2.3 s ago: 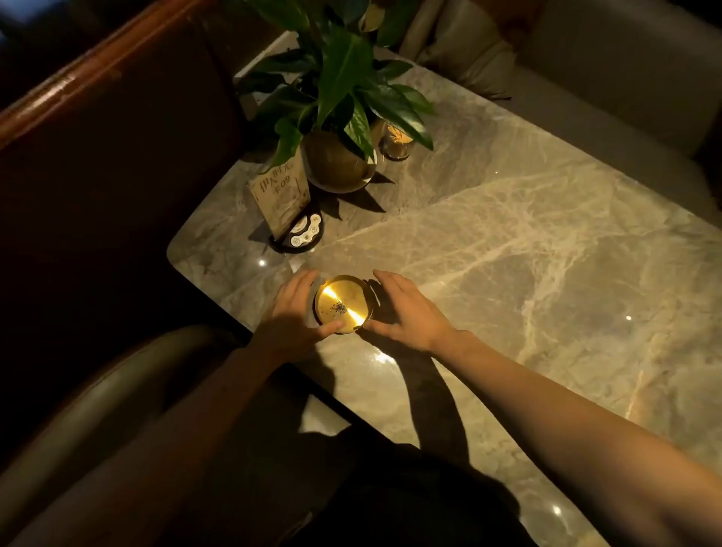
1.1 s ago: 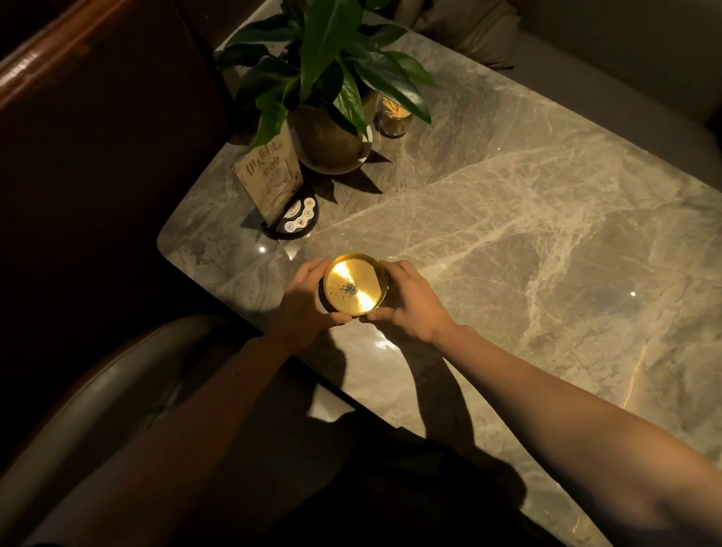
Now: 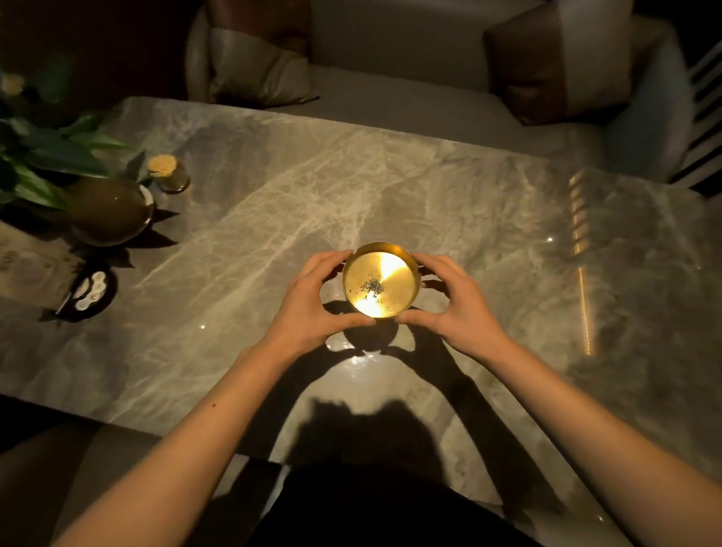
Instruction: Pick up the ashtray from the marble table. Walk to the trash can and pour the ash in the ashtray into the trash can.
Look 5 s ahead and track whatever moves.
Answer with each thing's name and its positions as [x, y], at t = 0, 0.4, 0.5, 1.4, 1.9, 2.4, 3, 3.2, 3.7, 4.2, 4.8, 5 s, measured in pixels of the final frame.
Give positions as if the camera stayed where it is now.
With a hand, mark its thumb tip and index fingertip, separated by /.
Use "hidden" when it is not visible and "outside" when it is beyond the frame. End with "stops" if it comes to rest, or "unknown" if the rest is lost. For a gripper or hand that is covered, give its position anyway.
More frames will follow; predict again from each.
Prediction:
round gold metal ashtray: [381, 281] [554, 296] [584, 295] [669, 286] outside outside outside outside outside outside [665, 380] [648, 380]
left hand: [383, 326]/[363, 254] [562, 342]/[526, 266] [590, 343]/[550, 266] [675, 328]/[641, 254] outside outside outside outside outside outside/[716, 364] [674, 390]/[656, 380] [654, 387]/[643, 379]
right hand: [400, 320]/[413, 257] [572, 338]/[577, 269] [599, 337]/[602, 269] [687, 329]/[699, 266] outside outside outside outside outside outside [684, 386]/[671, 381] [664, 386]/[654, 384]

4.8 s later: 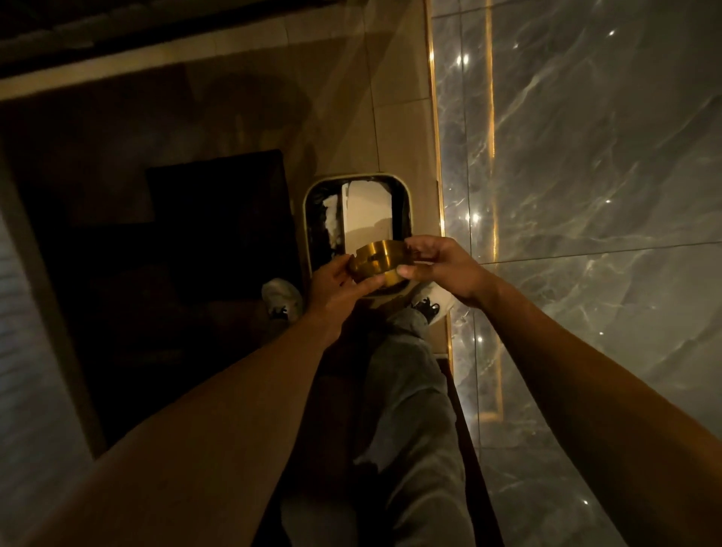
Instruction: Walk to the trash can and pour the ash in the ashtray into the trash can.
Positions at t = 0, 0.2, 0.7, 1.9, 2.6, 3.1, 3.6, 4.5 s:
round gold metal ashtray: [381, 262] [374, 259] [366, 253] [365, 239] [371, 244] [362, 245] [362, 249] [368, 248]
left hand: [381, 282]/[370, 263] [372, 273]/[366, 260] [360, 253]/[356, 253] [367, 242]/[342, 223] [374, 274]/[356, 219] [374, 274]/[349, 220] [381, 277]/[359, 232] [382, 275]/[355, 229]
right hand: [401, 271]/[398, 258] [393, 267]/[390, 260] [375, 246]/[390, 241] [384, 230]/[377, 236] [394, 236]/[387, 246] [377, 257]/[375, 229] [373, 262]/[364, 230] [377, 262]/[367, 228]

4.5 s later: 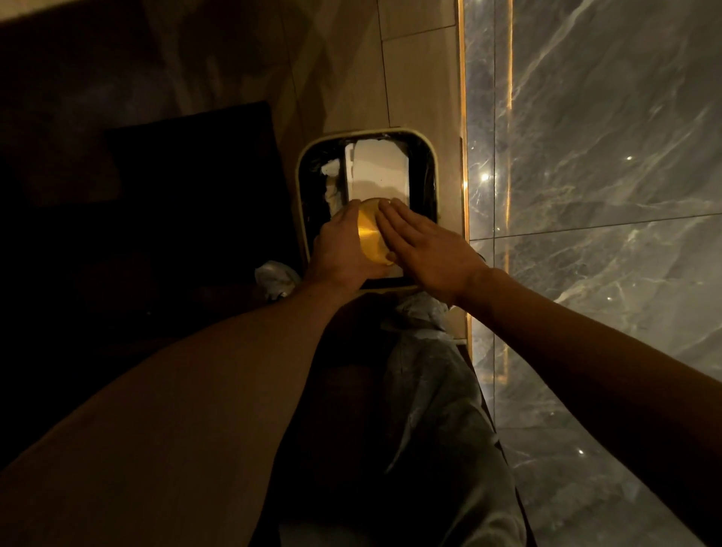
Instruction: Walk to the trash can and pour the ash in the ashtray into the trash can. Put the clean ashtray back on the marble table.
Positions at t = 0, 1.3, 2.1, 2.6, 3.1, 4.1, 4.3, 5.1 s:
round gold metal ashtray: [380, 231] [379, 230] [384, 228] [402, 215] [392, 209] [642, 237] hidden hidden
left hand: [400, 267]/[363, 206] [399, 256]/[374, 205] [398, 267]/[358, 199] [407, 204]/[376, 207] [354, 175]/[362, 191] [577, 453]/[508, 43] unknown
right hand: [393, 250]/[379, 205] [381, 237]/[376, 193] [407, 233]/[403, 202] [431, 207]/[419, 197] [435, 195]/[424, 183] unknown

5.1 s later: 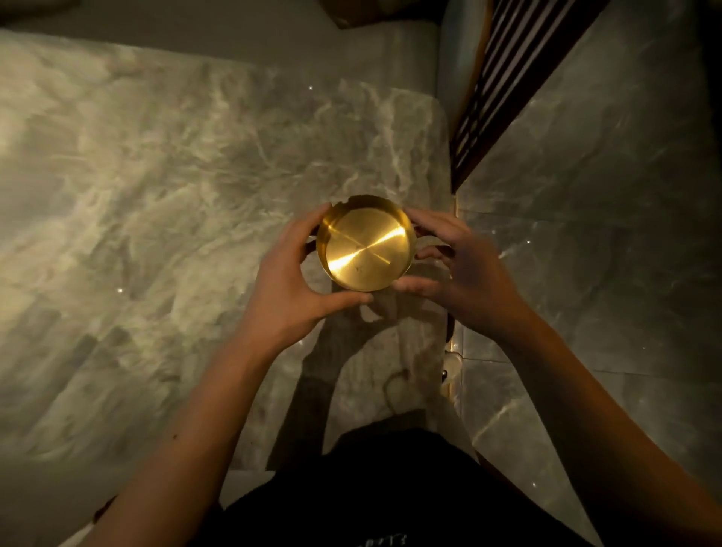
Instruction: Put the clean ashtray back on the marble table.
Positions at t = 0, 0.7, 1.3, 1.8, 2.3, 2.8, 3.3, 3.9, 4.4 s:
round gold metal ashtray: [365, 242] [256, 282] outside outside outside outside outside outside outside
left hand: [369, 300]/[328, 210] [270, 352]/[208, 242] outside outside outside outside outside outside outside
right hand: [388, 289]/[399, 213] [301, 328]/[299, 236] [15, 307]/[23, 215] outside outside outside outside outside outside

